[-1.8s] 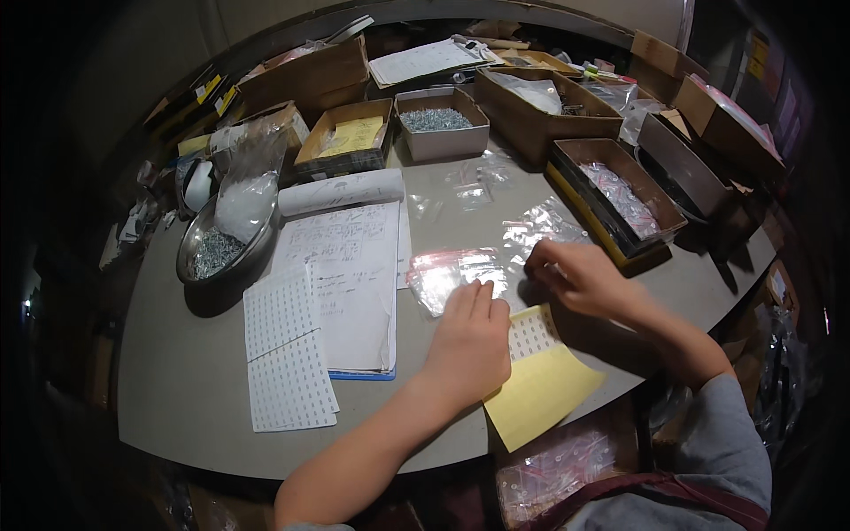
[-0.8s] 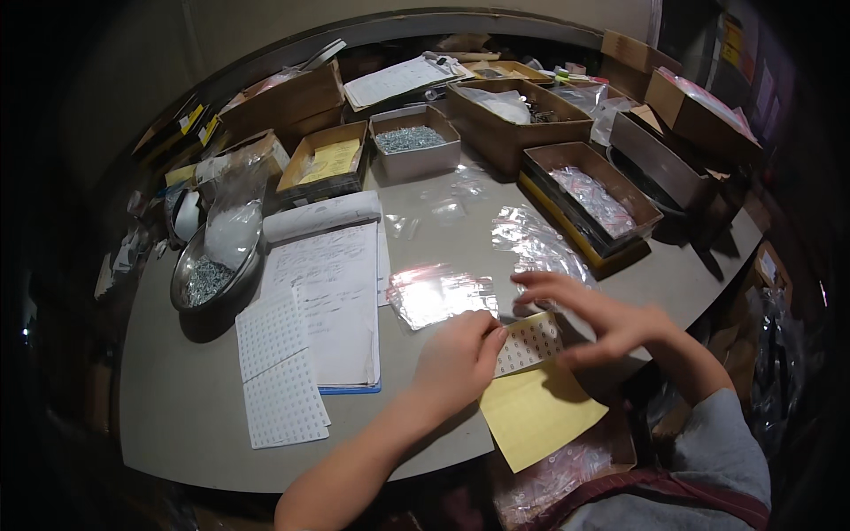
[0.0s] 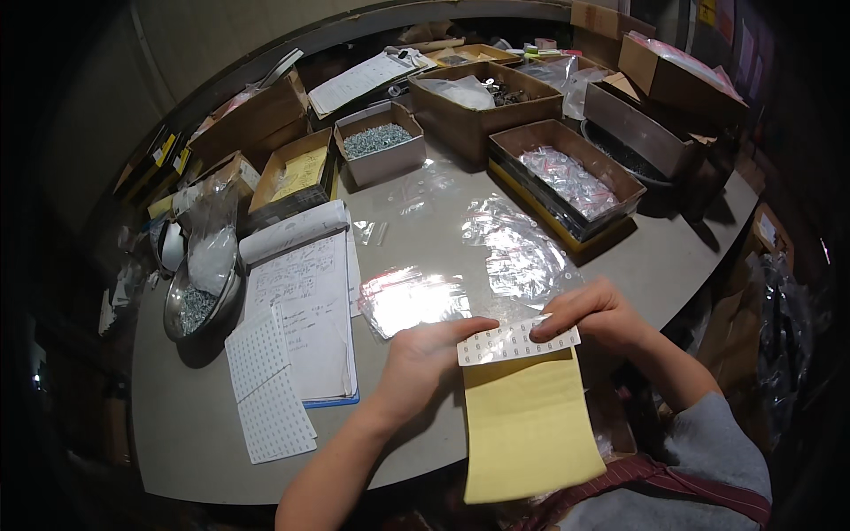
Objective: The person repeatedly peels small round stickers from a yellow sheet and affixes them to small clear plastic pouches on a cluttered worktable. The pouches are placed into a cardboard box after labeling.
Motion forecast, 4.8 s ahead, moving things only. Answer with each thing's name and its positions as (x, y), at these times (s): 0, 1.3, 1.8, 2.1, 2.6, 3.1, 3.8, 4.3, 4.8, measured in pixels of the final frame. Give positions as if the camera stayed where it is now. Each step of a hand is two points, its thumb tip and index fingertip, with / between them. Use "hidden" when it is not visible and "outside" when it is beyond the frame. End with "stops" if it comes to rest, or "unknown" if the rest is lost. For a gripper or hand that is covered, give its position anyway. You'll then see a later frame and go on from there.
yellow sticker sheet: (527, 412) (527, 416) (544, 401) (550, 403) (550, 384) (539, 378) (528, 380) (545, 395) (548, 384)
small clear zip pouch: hidden hidden (438, 298) (438, 298) (432, 292) (452, 281) (452, 281) hidden hidden
left hand: (470, 340)/(487, 325) (483, 349)/(469, 364) (489, 355)/(476, 361) (499, 356)/(487, 361) (486, 338)/(477, 338) (465, 333)/(459, 335) (458, 328)/(456, 335) (484, 341)/(473, 347) (486, 337)/(477, 340)
right hand: (580, 334)/(542, 333) (526, 350)/(509, 330) (472, 313)/(468, 299) (486, 278)/(491, 260) (445, 292)/(437, 278) (486, 327)/(477, 314) (472, 295)/(454, 286) (458, 266)/(466, 247) (440, 274)/(433, 260)

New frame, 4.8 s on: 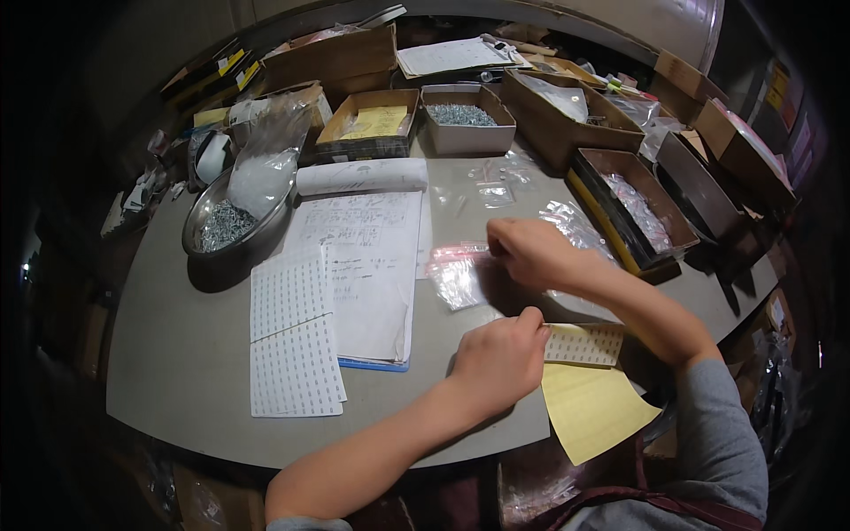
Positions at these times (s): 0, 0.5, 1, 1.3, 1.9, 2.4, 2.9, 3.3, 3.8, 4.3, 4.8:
yellow sticker sheet: (591, 392) (583, 388) (580, 398) (581, 402) (570, 389) (557, 409) (561, 408) (562, 405) (555, 407) (566, 403) (565, 403)
small clear zip pouch: (489, 269) (535, 259) hidden hidden hidden hidden hidden hidden hidden hidden hidden
small clear zip pouch: hidden hidden (482, 270) (474, 269) (540, 251) (540, 251) (540, 251) (540, 251) (540, 251) hidden hidden
left hand: (544, 334)/(532, 336) (524, 322)/(519, 324) (527, 327)/(520, 328) (533, 336)/(525, 336) (521, 323)/(513, 317) (533, 336)/(528, 330) (527, 335)/(519, 329) (525, 339)/(523, 333) (522, 335)/(515, 331) (544, 338)/(535, 335) (543, 340)/(538, 332)
right hand: (501, 263)/(498, 247) (551, 321)/(547, 301) (528, 280)/(530, 265) (485, 264)/(490, 250) (590, 341)/(587, 315) (556, 338)/(552, 322) (554, 336)/(551, 324) (552, 336)/(549, 321) (563, 327)/(558, 317) (513, 264)/(521, 249) (482, 270)/(480, 256)

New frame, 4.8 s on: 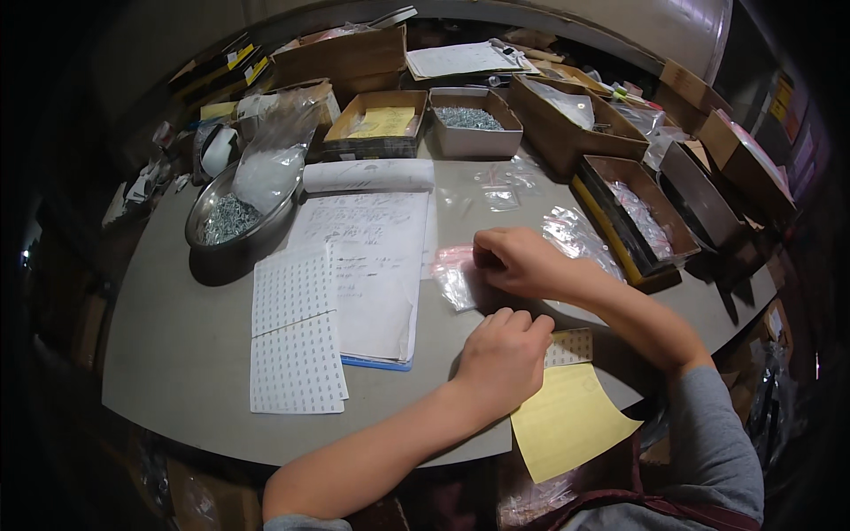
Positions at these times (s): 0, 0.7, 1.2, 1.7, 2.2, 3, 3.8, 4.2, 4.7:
yellow sticker sheet: (566, 406) (547, 404) (551, 409) (548, 404) (555, 409) (545, 410) (541, 409) (547, 410) (555, 413)
small clear zip pouch: (473, 276) (553, 264) (553, 264) hidden hidden hidden hidden hidden hidden
small clear zip pouch: hidden hidden hidden (481, 273) (508, 262) (525, 256) (525, 256) (525, 256) hidden
small clear zip pouch: hidden hidden hidden hidden hidden hidden hidden (476, 274) (509, 265)
left hand: (546, 343)/(542, 335) (528, 333)/(526, 330) (532, 336)/(526, 336) (518, 338)/(511, 335) (534, 336)/(525, 337) (525, 335)/(523, 335) (530, 342)/(544, 332) (532, 328)/(529, 324) (544, 342)/(540, 337)
right hand: (488, 273)/(485, 259) (570, 338)/(566, 325) (557, 338)/(552, 322) (513, 282)/(511, 271) (526, 254)/(531, 240) (557, 321)/(557, 304) (567, 341)/(569, 321) (578, 322)/(575, 310) (529, 275)/(529, 266)

